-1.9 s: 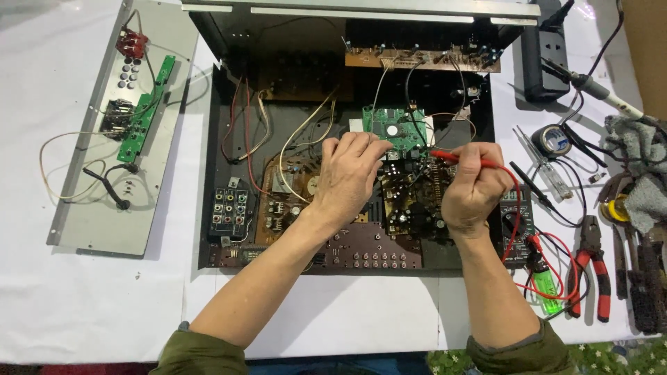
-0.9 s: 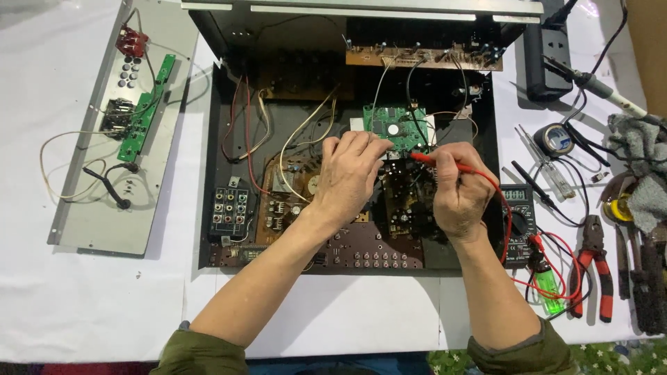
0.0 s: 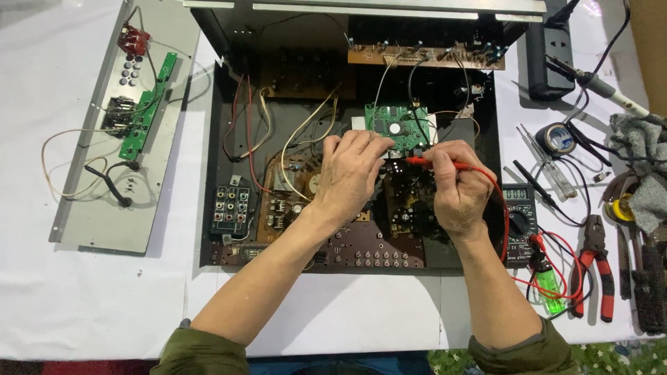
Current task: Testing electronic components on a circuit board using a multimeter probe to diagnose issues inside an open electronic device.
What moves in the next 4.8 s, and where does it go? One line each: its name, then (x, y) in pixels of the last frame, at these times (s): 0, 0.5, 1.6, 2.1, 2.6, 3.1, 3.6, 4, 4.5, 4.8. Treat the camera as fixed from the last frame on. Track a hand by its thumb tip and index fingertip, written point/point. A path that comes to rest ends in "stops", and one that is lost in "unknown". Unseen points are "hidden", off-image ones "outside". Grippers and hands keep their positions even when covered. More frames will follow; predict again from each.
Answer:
red multimeter probe: (429, 162) (416, 167) (429, 159) (429, 162) (429, 161) (430, 160) (453, 166) (445, 181) (446, 186) (447, 189)
black multimeter probe: hidden hidden hidden hidden hidden hidden (385, 167) (400, 212) (353, 199) (353, 198)
left hand: (381, 162)/(392, 143) (382, 161)/(393, 144) (381, 162)/(392, 144) (381, 162)/(391, 143) (381, 162)/(391, 143) (381, 163)/(392, 143) (380, 171)/(392, 149) (408, 221)/(403, 209) (405, 225)/(398, 205) (404, 225)/(399, 203)
right hand: (439, 147)/(426, 156) (415, 160)/(407, 164) (439, 149)/(427, 157) (439, 148)/(425, 157) (439, 146)/(425, 157) (438, 147)/(423, 157) (462, 153)/(446, 158) (452, 170)/(443, 178) (458, 174)/(442, 182) (457, 174)/(442, 184)

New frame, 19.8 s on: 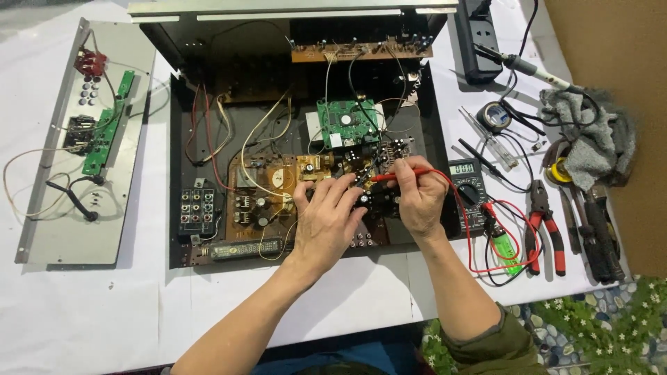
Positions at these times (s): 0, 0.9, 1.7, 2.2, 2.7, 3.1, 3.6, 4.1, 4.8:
right hand: (397, 159)/(387, 174) (404, 157)/(391, 173) (401, 157)/(388, 172) (402, 159)/(389, 175) (401, 159)/(388, 175) (408, 155)/(393, 167) stops

